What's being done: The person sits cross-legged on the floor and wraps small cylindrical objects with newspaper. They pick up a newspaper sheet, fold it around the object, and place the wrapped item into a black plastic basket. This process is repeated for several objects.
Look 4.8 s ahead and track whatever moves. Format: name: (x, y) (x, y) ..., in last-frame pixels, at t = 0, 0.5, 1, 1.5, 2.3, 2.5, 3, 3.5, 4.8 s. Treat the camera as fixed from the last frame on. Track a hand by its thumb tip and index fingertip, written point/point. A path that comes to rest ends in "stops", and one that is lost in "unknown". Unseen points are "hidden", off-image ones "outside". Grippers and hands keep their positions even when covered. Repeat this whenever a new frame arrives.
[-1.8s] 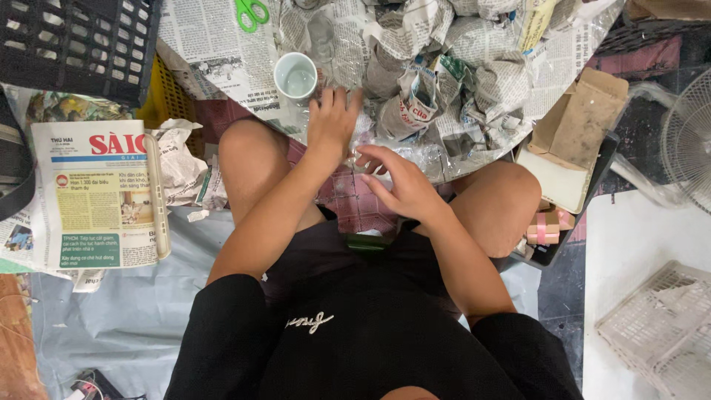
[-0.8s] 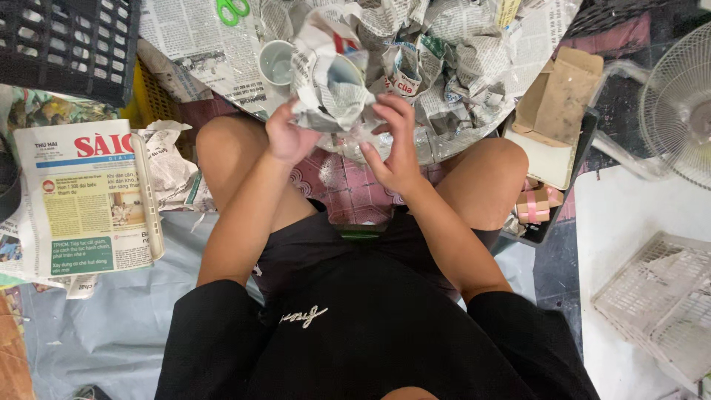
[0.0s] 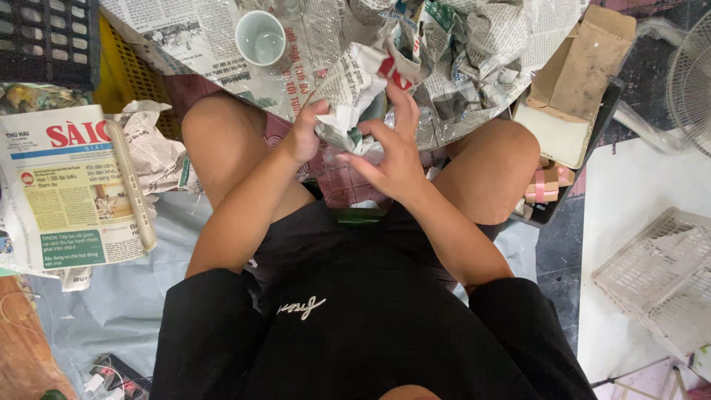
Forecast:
blue ceramic cup: (372, 111) hidden hidden hidden (336, 144) (333, 132) (328, 96) (326, 124) (326, 124)
newspaper sheet with red masthead and green box: (353, 94) (325, 64) (328, 76) (335, 89) (242, 57) (256, 75) (283, 96) (299, 98) (381, 123)
left hand: (322, 100)/(356, 91) (271, 72)/(312, 49) (273, 69)/(315, 53) (276, 69)/(317, 57) (174, 53)/(195, 24) (187, 62)/(212, 34) (222, 95)/(248, 56) (235, 84)/(278, 68) (327, 111)/(336, 87)
right hand: (341, 157)/(362, 131) (340, 157)/(348, 144) (361, 129)/(363, 110) (348, 156)/(344, 133) (349, 135)/(357, 124) (345, 133)/(351, 120) (337, 132)/(340, 104) (347, 126)/(342, 102) (400, 126)/(393, 107)

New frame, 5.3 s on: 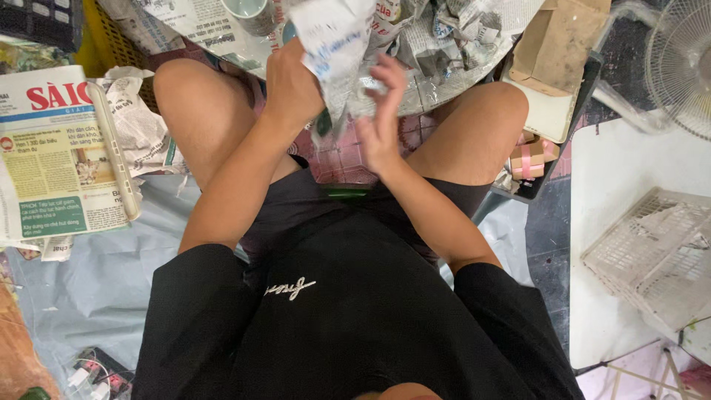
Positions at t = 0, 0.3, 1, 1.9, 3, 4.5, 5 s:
newspaper sheet with red masthead and green box: (336, 56) (342, 75) (307, 74) (324, 90) (355, 101) (338, 120) (347, 108)
left hand: (347, 73)/(339, 49) (338, 96)/(335, 69) (331, 93)/(313, 52) (284, 55)/(281, 45) (282, 88)/(291, 88) (329, 97)/(320, 90) (313, 95)/(305, 94)
right hand: (355, 113)/(378, 70) (335, 106)/(363, 65) (330, 110)/(339, 58) (380, 68)/(375, 64) (395, 65)/(398, 66) (363, 85)/(370, 74) (387, 59)/(392, 53)

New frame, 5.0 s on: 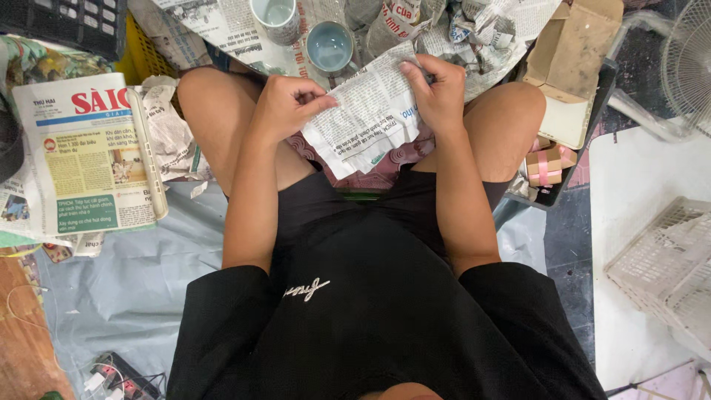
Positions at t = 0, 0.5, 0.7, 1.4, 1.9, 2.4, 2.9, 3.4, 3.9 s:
newspaper sheet with red masthead and green box: (364, 113) (364, 117) (365, 78) (362, 74) (366, 85) (361, 81) (357, 79) (356, 89) (360, 93)
left hand: (332, 102)/(324, 101) (357, 120)/(348, 110) (348, 91)/(345, 86) (335, 75)/(334, 84) (347, 105)/(337, 106) (338, 88)/(335, 88) (326, 78)/(328, 75) (330, 84)/(332, 77) (338, 92)/(341, 79)
right hand: (403, 67)/(408, 61) (380, 80)/(404, 40) (373, 87)/(448, 32) (394, 70)/(391, 65) (410, 61)/(399, 58) (392, 81)/(409, 42) (386, 79)/(383, 69) (380, 90)/(380, 77) (382, 91)/(386, 77)

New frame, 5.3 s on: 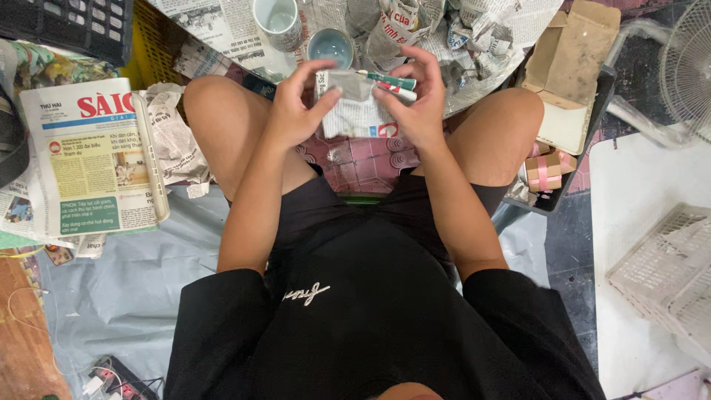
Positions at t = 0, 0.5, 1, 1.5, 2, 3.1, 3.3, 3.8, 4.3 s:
newspaper sheet with red masthead and green box: (361, 104) (356, 95) (362, 97) (361, 101) (356, 100) (366, 109) (367, 107) (360, 93) (364, 88)
left hand: (333, 90)/(333, 68) (334, 91)/(332, 74) (332, 95)/(334, 81) (323, 94)/(335, 90) (303, 95)/(319, 99) (356, 111)/(348, 109) (354, 113)/(341, 112) (358, 105)/(358, 89) (351, 97)/(348, 83)
right hand: (376, 93)/(403, 49) (381, 88)/(380, 75) (390, 86)/(389, 70) (401, 102)/(391, 88) (401, 106)/(383, 102) (385, 90)/(386, 83) (387, 88)/(388, 82) (364, 114)/(377, 68) (373, 93)/(373, 80)

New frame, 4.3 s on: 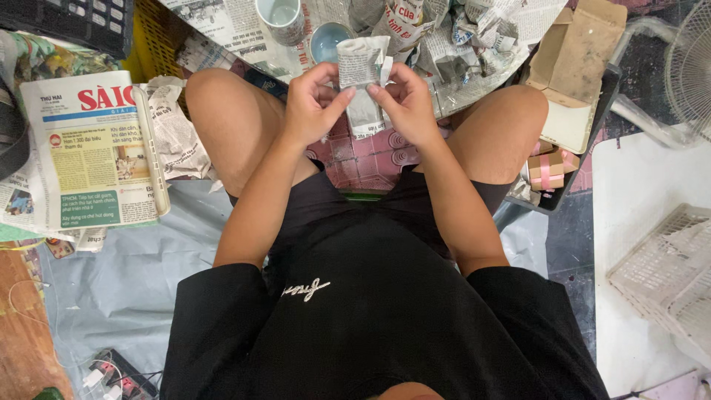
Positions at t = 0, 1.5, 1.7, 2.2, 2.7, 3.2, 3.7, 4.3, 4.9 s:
newspaper sheet with red masthead and green box: (363, 83) (360, 100) (360, 101) (370, 91) (364, 92) (363, 92) (357, 99) (361, 94) (341, 116)
left hand: (350, 92)/(348, 77) (341, 87)/(339, 84) (345, 90)/(344, 81) (362, 102)/(351, 100) (351, 98)/(347, 96) (349, 100)/(351, 78) (331, 99)/(346, 99) (347, 98)/(349, 81) (328, 110)/(327, 98)
right hand: (372, 88)/(373, 75) (367, 93)/(364, 76) (367, 94)/(364, 79) (376, 87)/(372, 80) (369, 92)/(365, 82) (367, 93)/(366, 82) (373, 109)/(358, 83) (368, 93)/(366, 72) (360, 103)/(357, 94)

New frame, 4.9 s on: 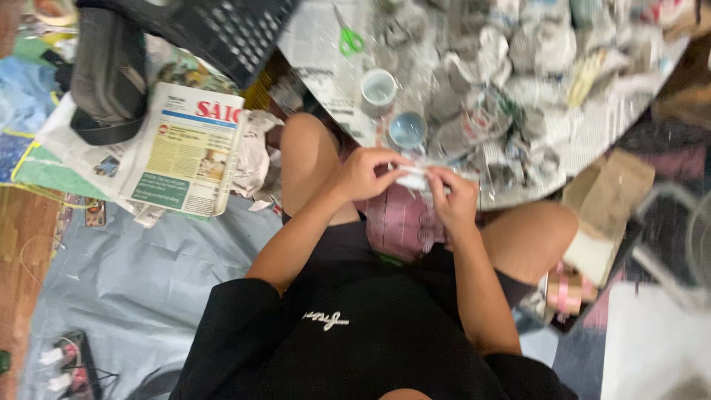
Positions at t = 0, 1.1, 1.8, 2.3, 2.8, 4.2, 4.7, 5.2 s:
newspaper sheet with red masthead and green box: (412, 177) (311, 55) hidden hidden hidden hidden hidden hidden
crumpled newspaper sheet with blue lettering: (397, 28) (397, 28) (402, 33) (392, 52) (407, 34) (459, 176) (517, 196) (464, 188)
small white cup: hidden hidden hidden hidden hidden hidden (409, 140) (410, 161)
left hand: (405, 170)/(407, 160) (331, 56)/(328, 29) (392, 52)/(393, 41) (387, 71)/(382, 58) (405, 41)/(399, 23) (452, 178)/(453, 163) (405, 155)/(402, 149) (395, 167)/(398, 159)
right hand: (430, 171)/(429, 163) (404, 191)/(396, 164) (413, 193)/(409, 179) (408, 201)/(405, 184) (407, 197)/(403, 182) (492, 192)/(487, 167) (565, 185)/(553, 175) (490, 184)/(486, 178)

